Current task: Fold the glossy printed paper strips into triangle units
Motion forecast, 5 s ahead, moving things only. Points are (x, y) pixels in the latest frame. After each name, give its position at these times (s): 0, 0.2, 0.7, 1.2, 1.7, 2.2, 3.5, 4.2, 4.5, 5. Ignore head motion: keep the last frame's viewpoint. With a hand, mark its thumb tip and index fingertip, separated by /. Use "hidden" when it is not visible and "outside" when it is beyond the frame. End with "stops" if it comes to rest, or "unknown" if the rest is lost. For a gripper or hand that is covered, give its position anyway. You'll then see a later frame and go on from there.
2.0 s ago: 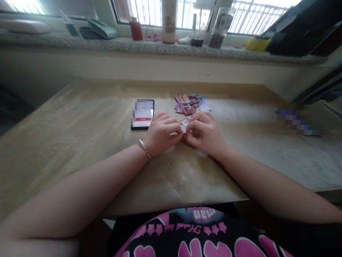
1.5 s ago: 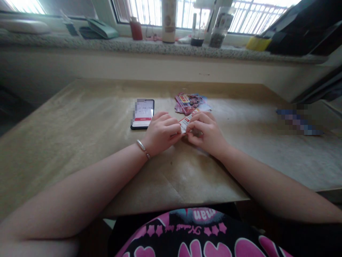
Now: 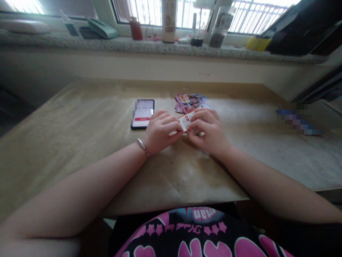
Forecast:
folded glossy printed paper: (185, 121) (185, 122) (185, 122) (186, 118) (186, 117) (184, 119) (185, 128) stops
left hand: (185, 130)/(180, 133) (183, 129)/(179, 132) (183, 129)/(180, 130) (178, 131)/(178, 120) (171, 120)/(172, 121) (174, 123)/(179, 127) (176, 129)/(181, 128) (182, 138)/(180, 139) (182, 141)/(181, 142) (181, 144)/(181, 149)
right hand: (190, 131)/(189, 133) (191, 131)/(190, 132) (192, 129)/(190, 131) (195, 127)/(193, 128) (194, 128)/(193, 130) (191, 129)/(189, 129) (196, 134)/(194, 137) stops

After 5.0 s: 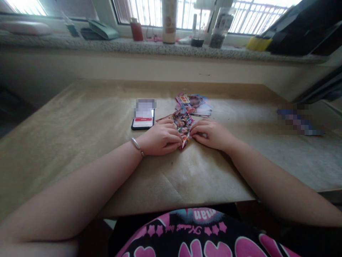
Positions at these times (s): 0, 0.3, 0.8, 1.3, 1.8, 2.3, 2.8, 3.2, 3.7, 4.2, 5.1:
left hand: (181, 144)/(182, 149) (181, 142)/(184, 145) (181, 142)/(185, 142) (181, 143)/(185, 143) (182, 143)/(187, 142) (181, 145)/(190, 142) (181, 146)/(189, 144) (181, 146)/(190, 145) (180, 146)/(190, 146) (182, 141)/(184, 140) (183, 141)/(188, 114)
right hand: (195, 136)/(190, 138) (193, 135)/(190, 136) (194, 133)/(192, 135) (192, 129)/(190, 130) (195, 125)/(194, 125) (196, 122)/(197, 123) (199, 119)/(197, 115) (195, 122)/(195, 119) (192, 126)/(197, 128) (192, 130)/(193, 130) (189, 131)/(190, 130)

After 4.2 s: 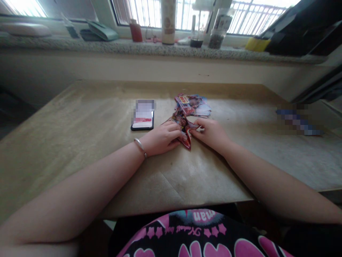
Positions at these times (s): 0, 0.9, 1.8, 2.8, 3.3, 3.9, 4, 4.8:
folded glossy printed paper: (184, 130) (183, 131) (182, 125) (181, 126) (182, 128) (183, 126) (183, 126) (183, 122)
left hand: (181, 142)/(184, 141) (182, 142)/(188, 114) (179, 129)/(183, 111) (181, 128)/(180, 126) (181, 126)/(183, 127) (182, 125)/(181, 126) stops
right hand: (191, 130)/(192, 131) (189, 131)/(189, 131) (187, 130)/(186, 127) (187, 130)/(188, 131) (187, 129)/(188, 131) (186, 130)/(185, 128) (187, 128)/(186, 128) (191, 127)/(191, 130)

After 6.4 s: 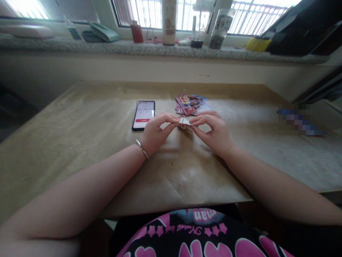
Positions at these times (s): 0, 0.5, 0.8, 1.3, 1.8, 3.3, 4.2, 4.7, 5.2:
left hand: (178, 124)/(178, 124) (178, 124)/(178, 125) (184, 129)/(182, 127) (184, 128)/(181, 128) (182, 128)/(181, 129) (183, 129)/(182, 131) (184, 130)/(181, 134) (183, 127)/(179, 132) (181, 126)/(178, 130)
right hand: (192, 127)/(193, 128) (192, 125)/(194, 127) (189, 129)/(190, 132) (189, 128)/(189, 129) (189, 129)/(190, 132) (189, 131)/(189, 133) (189, 131)/(188, 134) (190, 130)/(190, 133) (191, 129)/(192, 133)

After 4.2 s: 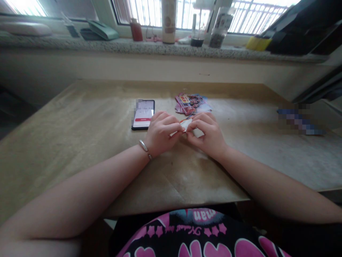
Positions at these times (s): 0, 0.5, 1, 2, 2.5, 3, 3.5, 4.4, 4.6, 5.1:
left hand: (185, 130)/(181, 133) (183, 127)/(179, 131) (181, 126)/(178, 129) (171, 119)/(174, 122) (176, 129)/(179, 132) (180, 132)/(182, 131) (178, 133)/(186, 123) (179, 134)/(178, 134) (180, 139)/(183, 138) (179, 143)/(187, 141)
right hand: (189, 131)/(189, 133) (190, 130)/(190, 133) (191, 129)/(192, 132) (192, 129)/(192, 131) (188, 133)/(185, 125) (193, 127)/(189, 118) (196, 128)/(195, 128) (197, 132)/(195, 133) (196, 132)/(194, 133) (193, 129)/(190, 130)

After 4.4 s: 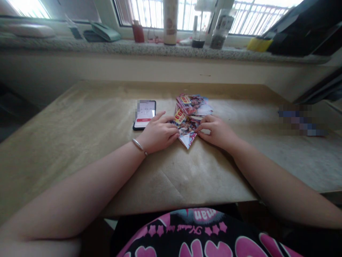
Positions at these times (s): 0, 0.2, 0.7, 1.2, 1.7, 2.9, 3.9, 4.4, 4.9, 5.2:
left hand: (180, 134)/(179, 134) (182, 139)/(184, 138) (180, 143)/(188, 141) (179, 145)/(187, 138) (179, 145)/(187, 138) (180, 145)/(191, 139) (182, 142)/(187, 126) (185, 152)/(187, 113) (187, 142)/(188, 110) (187, 144)/(186, 109)
right hand: (198, 133)/(196, 133) (197, 133)/(195, 134) (194, 129)/(191, 130) (193, 127)/(193, 125) (193, 125)/(193, 125) (191, 127)/(195, 126) (190, 129)/(196, 130) (189, 131)/(189, 130) (190, 128)/(191, 126) (188, 128)/(188, 127)

